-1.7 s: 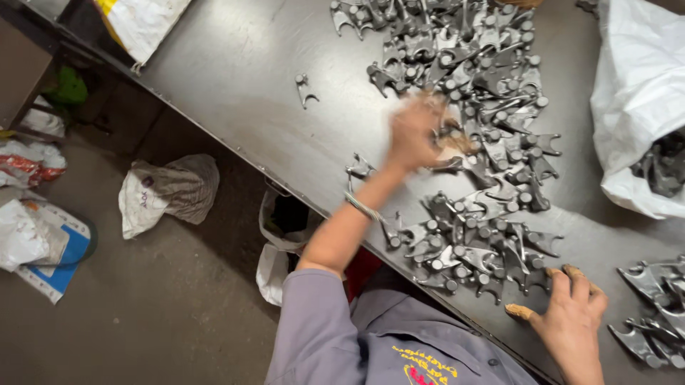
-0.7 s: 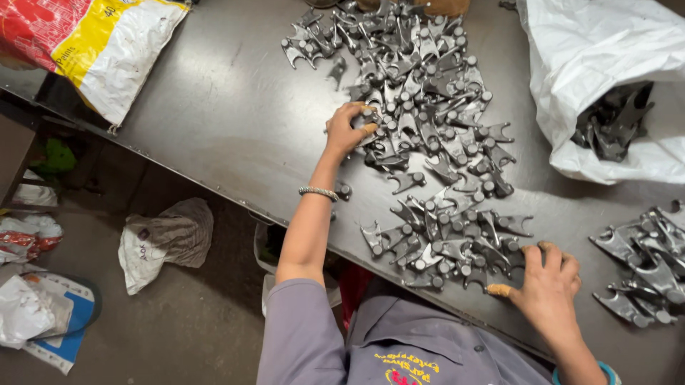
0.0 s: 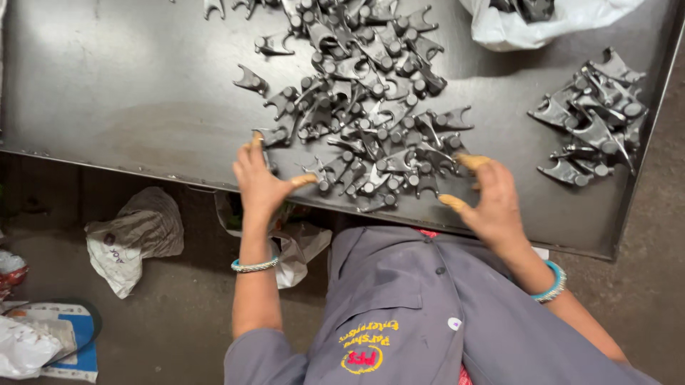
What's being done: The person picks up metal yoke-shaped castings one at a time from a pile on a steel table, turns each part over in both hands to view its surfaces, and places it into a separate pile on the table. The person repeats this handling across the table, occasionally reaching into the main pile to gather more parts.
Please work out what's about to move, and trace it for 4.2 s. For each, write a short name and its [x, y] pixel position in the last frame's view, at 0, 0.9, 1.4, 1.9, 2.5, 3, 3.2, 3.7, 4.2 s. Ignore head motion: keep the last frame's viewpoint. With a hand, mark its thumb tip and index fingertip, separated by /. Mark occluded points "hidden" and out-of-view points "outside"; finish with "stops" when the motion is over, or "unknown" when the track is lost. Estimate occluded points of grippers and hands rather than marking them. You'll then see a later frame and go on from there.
heap of metal yoke castings: [364, 102] [381, 81] [386, 88] [383, 84] stops
metal yoke casting: hidden hidden [460, 186] [514, 176] hidden hidden hidden hidden hidden
metal yoke casting: hidden hidden [498, 125] [498, 125] [498, 125] [470, 169] [490, 172] [480, 176] [461, 182]
left hand: [314, 180]/[257, 137] [425, 162]/[359, 109] [409, 174]/[364, 117] [440, 190]/[430, 166] [445, 195]/[444, 175] [443, 195]/[441, 175] [451, 198]/[443, 172] [461, 201]/[452, 166] [450, 200]/[451, 186]
right hand: [443, 199]/[460, 158] [448, 166]/[467, 133] [466, 202]/[484, 173] [500, 186]/[528, 170] [518, 134]/[530, 107] [474, 177]/[493, 163] [503, 178]/[512, 160] [503, 173]/[498, 151] [475, 189]/[481, 162]

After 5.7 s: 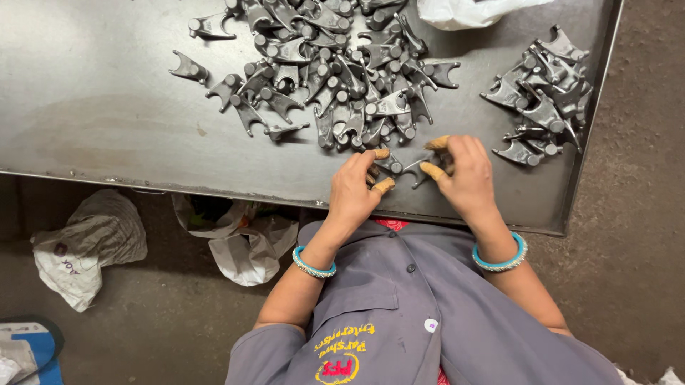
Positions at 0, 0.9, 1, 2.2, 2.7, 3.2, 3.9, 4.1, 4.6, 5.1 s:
metal yoke casting: [389, 164] [400, 165] [409, 165] [417, 174] [418, 169] [417, 165] hidden hidden hidden hidden
metal yoke casting: [421, 168] [577, 114] [569, 99] hidden hidden hidden hidden hidden hidden hidden
metal yoke casting: hidden hidden hidden hidden hidden [406, 128] [406, 130] [412, 148] [442, 153] [459, 97]
left hand: [391, 184]/[384, 153] [411, 180]/[400, 156] [417, 183]/[407, 160] [397, 164]/[402, 158] [393, 160]/[401, 158] [391, 157]/[400, 160] [375, 156]/[378, 153] [375, 159]/[378, 153] [386, 175]/[380, 167] [388, 175]/[382, 167]
right hand: [424, 167]/[433, 145] [554, 117]/[570, 108] [540, 123]/[555, 113] [424, 186]/[444, 159] [435, 173]/[435, 156] [432, 170]/[428, 166] [396, 155]/[411, 128] [400, 165]/[419, 150] [452, 162]/[453, 144] [450, 95]/[461, 71]

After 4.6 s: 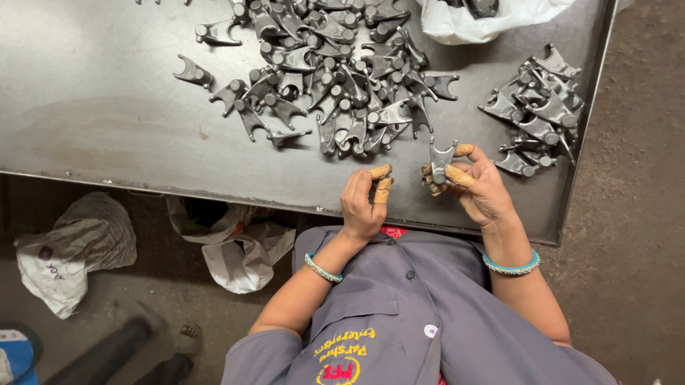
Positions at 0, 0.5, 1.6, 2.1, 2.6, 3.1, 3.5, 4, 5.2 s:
metal yoke casting: [440, 163] [458, 109] hidden hidden hidden hidden hidden hidden hidden
metal yoke casting: hidden hidden [421, 170] [435, 171] [440, 127] hidden hidden hidden hidden
metal yoke casting: hidden hidden hidden hidden hidden [378, 157] [412, 169] [430, 167] hidden
metal yoke casting: hidden hidden hidden hidden hidden [391, 130] [391, 130] [391, 130] [378, 140]
left hand: [386, 182]/[379, 174] [387, 182]/[382, 174] [383, 178]/[379, 167] [380, 179]/[377, 167] [366, 170]/[354, 148] [358, 169]/[351, 135] [359, 169]/[353, 135] [358, 166]/[352, 134] [364, 166]/[362, 140]
right hand: [450, 171]/[450, 153] [450, 106]/[460, 84] [417, 182]/[436, 162] [448, 170]/[439, 168] [432, 139]/[438, 107] [379, 181]/[386, 164] [408, 189]/[419, 177] [446, 173]/[446, 162] [384, 152]/[387, 130]

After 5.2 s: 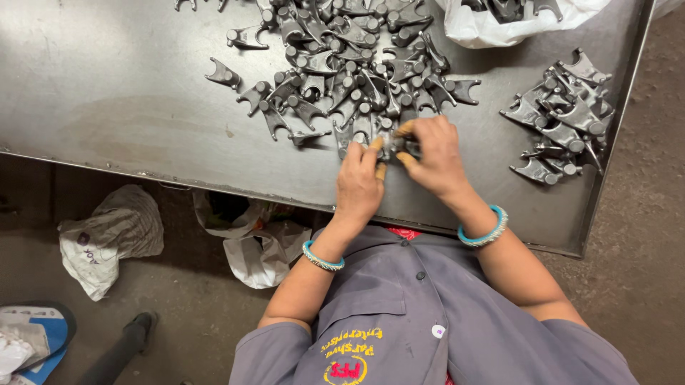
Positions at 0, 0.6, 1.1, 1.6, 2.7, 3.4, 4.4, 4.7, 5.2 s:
metal yoke casting: [396, 143] [446, 171] [440, 176] [433, 168] hidden hidden hidden hidden hidden
metal yoke casting: hidden [416, 139] [416, 139] [416, 139] [416, 139] [438, 172] [494, 102] hidden hidden
metal yoke casting: hidden [400, 140] [400, 140] [400, 140] [400, 140] [397, 142] [397, 139] [418, 158] [420, 170]
metal yoke casting: [461, 91] [461, 91] [461, 91] [461, 91] [461, 91] [461, 91] [461, 91] [455, 87] [453, 138]
left hand: [381, 168]/[380, 142] [425, 190]/[413, 167] [417, 183]/[418, 174] [410, 171]/[415, 170] [386, 163]/[379, 144] [397, 173]/[399, 135] [402, 165]/[399, 155] [421, 182]/[418, 170] [409, 179]/[404, 165]
right hand: [402, 155]/[406, 133] [473, 172]/[483, 145] [465, 174]/[465, 153] [453, 175]/[445, 163] [430, 148]/[438, 123] [435, 188]/[447, 176] [505, 118]/[511, 102] [458, 102]/[462, 70] [452, 153]/[464, 129]

